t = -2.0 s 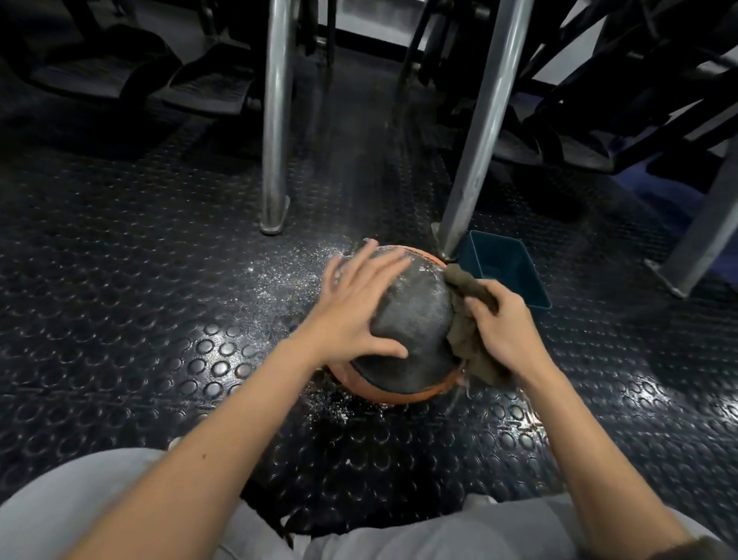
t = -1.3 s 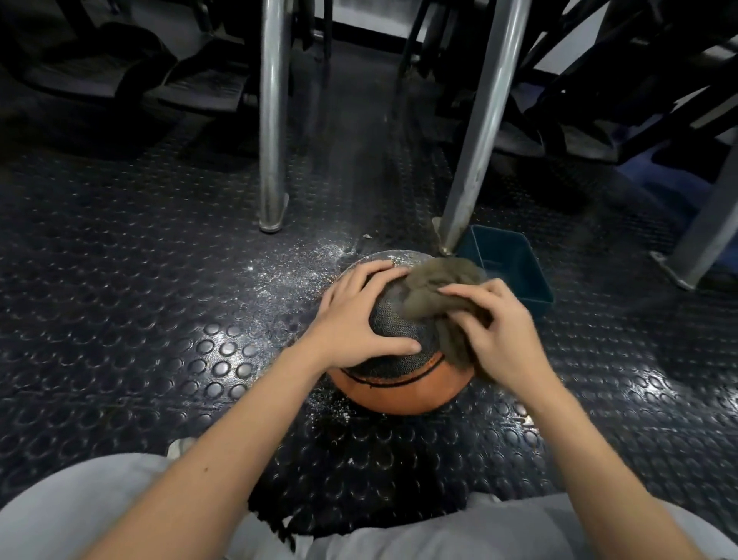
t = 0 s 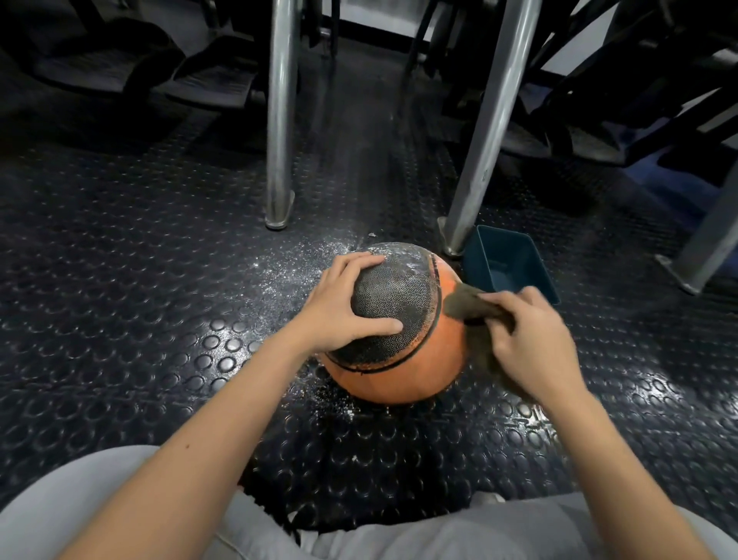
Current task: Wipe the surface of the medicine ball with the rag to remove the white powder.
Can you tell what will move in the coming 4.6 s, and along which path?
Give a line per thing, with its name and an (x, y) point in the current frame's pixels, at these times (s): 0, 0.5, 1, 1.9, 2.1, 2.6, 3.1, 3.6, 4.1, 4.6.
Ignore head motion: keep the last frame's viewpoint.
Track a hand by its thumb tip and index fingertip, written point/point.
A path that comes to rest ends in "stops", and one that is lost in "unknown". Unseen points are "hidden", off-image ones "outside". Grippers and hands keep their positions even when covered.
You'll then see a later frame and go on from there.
orange and black medicine ball: (392, 323) (394, 319) (389, 313) (387, 310) (388, 313) (389, 311) stops
olive-brown rag: (479, 323) (489, 300) (433, 304) (471, 320) (470, 314) (462, 316) (453, 333) (490, 313) (437, 348) (441, 349)
left hand: (405, 329)/(386, 257) (406, 315)/(381, 249) (390, 291)/(371, 242) (418, 318)/(403, 255) (416, 332)/(409, 261) (425, 343)/(421, 261) (430, 336)/(421, 255) (430, 335)/(417, 252) (432, 332)/(419, 246) (429, 344)/(421, 253)
right hand: (489, 312)/(478, 288) (502, 287)/(501, 259) (448, 305)/(439, 279) (466, 279)/(463, 265) (468, 274)/(465, 255) (464, 278)/(457, 263) (455, 291)/(449, 276) (499, 270)/(498, 250) (438, 325)/(427, 312) (445, 304)/(434, 291)

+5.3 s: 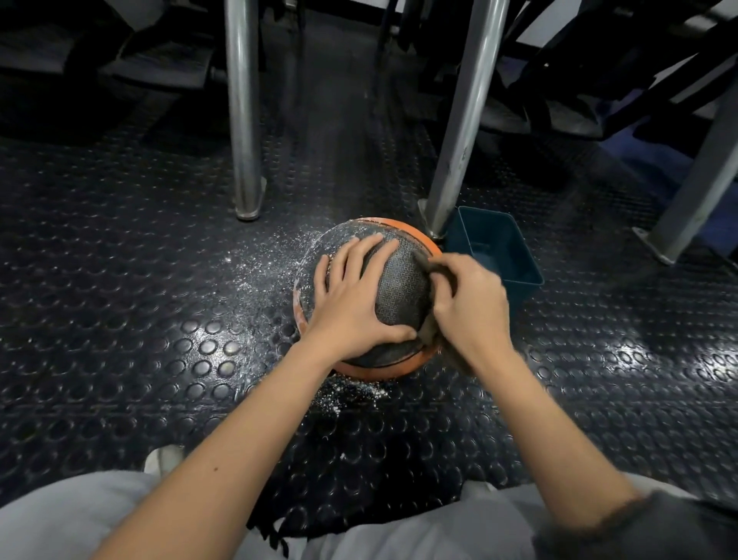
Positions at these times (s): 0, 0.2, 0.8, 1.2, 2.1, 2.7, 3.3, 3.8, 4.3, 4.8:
olive-brown rag: (431, 312) (410, 369) (409, 337) (437, 305) (451, 280) (442, 282) (431, 317) (431, 302) (444, 272) (447, 266)
left hand: (416, 327)/(397, 232) (414, 331)/(399, 237) (406, 315)/(388, 227) (421, 330)/(399, 230) (423, 334)/(402, 232) (414, 335)/(390, 235) (418, 336)/(394, 235) (418, 333)/(394, 234) stops
right hand: (437, 268)/(427, 256) (411, 338)/(399, 323) (400, 284)/(394, 281) (429, 255)/(423, 249) (447, 244)/(435, 223) (438, 250)/(423, 237) (427, 287)/(409, 279) (431, 277)/(410, 271) (452, 252)/(432, 249) (451, 240)/(431, 235)

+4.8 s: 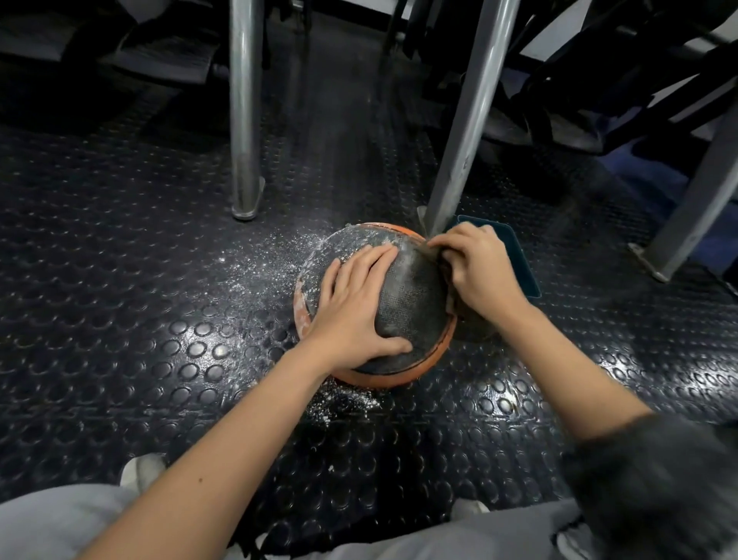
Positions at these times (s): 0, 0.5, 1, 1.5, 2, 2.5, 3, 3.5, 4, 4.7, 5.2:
olive-brown rag: (445, 277) (443, 288) (429, 291) (432, 313) (430, 303) (434, 274) (420, 285) (434, 307) (439, 277) (479, 343) (442, 295)
left hand: (416, 342)/(400, 240) (414, 342)/(396, 239) (412, 338)/(393, 237) (408, 329)/(383, 231) (410, 317)/(379, 224) (413, 320)/(384, 226) (407, 321)/(378, 227) (392, 313)/(367, 229) (422, 321)/(390, 235) (410, 310)/(378, 232) (402, 303)/(406, 236)
right hand: (451, 250)/(430, 244) (448, 266)/(427, 258) (439, 281)/(418, 273) (434, 295)/(416, 286) (436, 275)/(416, 266) (440, 248)/(423, 239) (425, 281)/(408, 272) (433, 268)/(416, 255) (432, 253)/(425, 229) (472, 312)/(463, 300) (454, 289)/(440, 270)

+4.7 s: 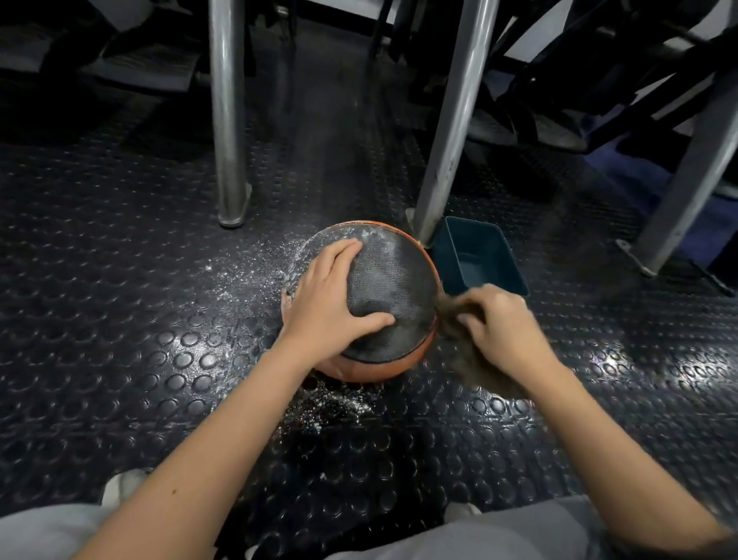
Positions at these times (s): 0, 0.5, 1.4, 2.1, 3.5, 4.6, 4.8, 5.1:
orange and black medicine ball: (362, 301) (357, 298) (354, 291) stops
olive-brown rag: (467, 344) (429, 297) (413, 313) (398, 298) (424, 292) (423, 280) (394, 317) (416, 265)
left hand: (397, 313)/(362, 236) (388, 307)/(390, 239) (387, 335)/(387, 237) (387, 331)/(388, 237) (390, 326)/(381, 235) stops
right hand: (460, 313)/(450, 301) (441, 291)/(427, 272) (419, 292)/(411, 276) (411, 297)/(400, 284) (432, 278)/(421, 266) (432, 267)/(421, 256) (403, 313)/(393, 297) (429, 262)/(416, 251)

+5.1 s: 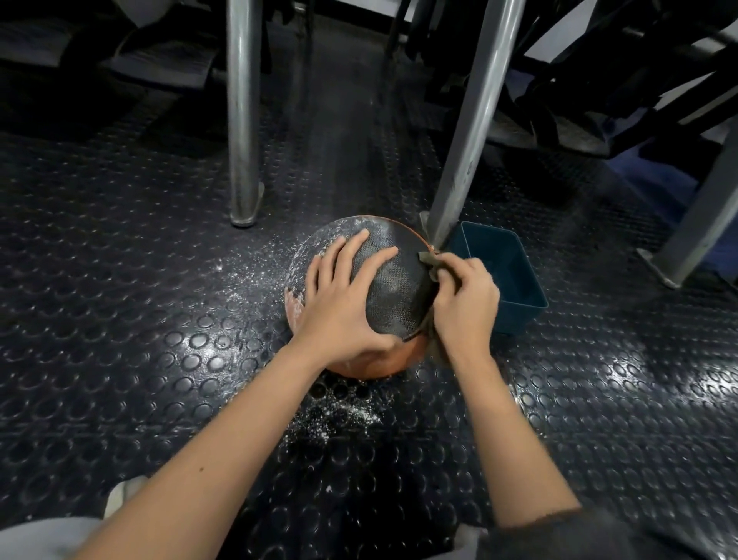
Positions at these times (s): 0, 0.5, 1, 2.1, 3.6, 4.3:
orange and black medicine ball: (364, 297) (365, 296) (364, 296) (351, 297) (313, 298) (309, 297)
olive-brown rag: (431, 275) (429, 279) (431, 270) (433, 293) (372, 327) (412, 331)
left hand: (400, 341)/(396, 244) (401, 338)/(396, 243) (399, 340)/(398, 244) (391, 339)/(372, 246) (363, 337)/(343, 233) (357, 328)/(336, 226)
right hand: (446, 272)/(432, 260) (447, 278)/(436, 265) (429, 293)/(411, 272) (439, 283)/(425, 262) (384, 313)/(365, 298) (428, 320)/(412, 298)

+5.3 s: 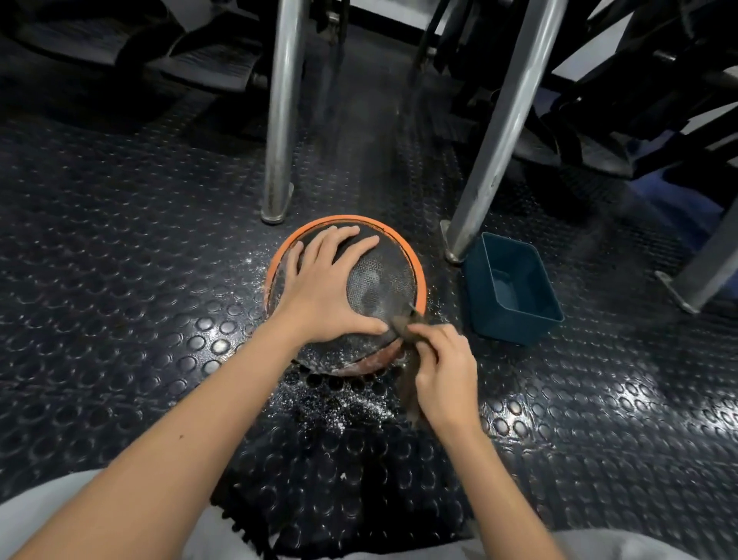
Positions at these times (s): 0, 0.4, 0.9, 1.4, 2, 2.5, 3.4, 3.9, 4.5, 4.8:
orange and black medicine ball: (345, 296) (343, 298) (343, 303) (331, 315) (331, 338) (329, 338) (327, 331) (321, 327) (340, 327) (334, 344)
olive-brown rag: (409, 352) (408, 277) (416, 305) (426, 307) (424, 356) (396, 312) (396, 307) (390, 320) (428, 351) (437, 335)
left hand: (388, 327)/(376, 233) (386, 333)/(377, 236) (392, 332)/(376, 243) (370, 250)/(372, 238) (372, 285)/(369, 262) (366, 285)/(361, 258) (363, 269)/(362, 247) (350, 259)/(352, 237) (381, 267)/(379, 236) (385, 341)/(369, 281)
right hand: (425, 342)/(409, 328) (422, 298)/(406, 276) (425, 271)/(412, 254) (413, 268)/(395, 253) (434, 331)/(415, 314) (410, 319)/(390, 305) (407, 314)/(387, 302) (402, 325)/(384, 316) (439, 319)/(425, 302) (423, 291)/(418, 277)

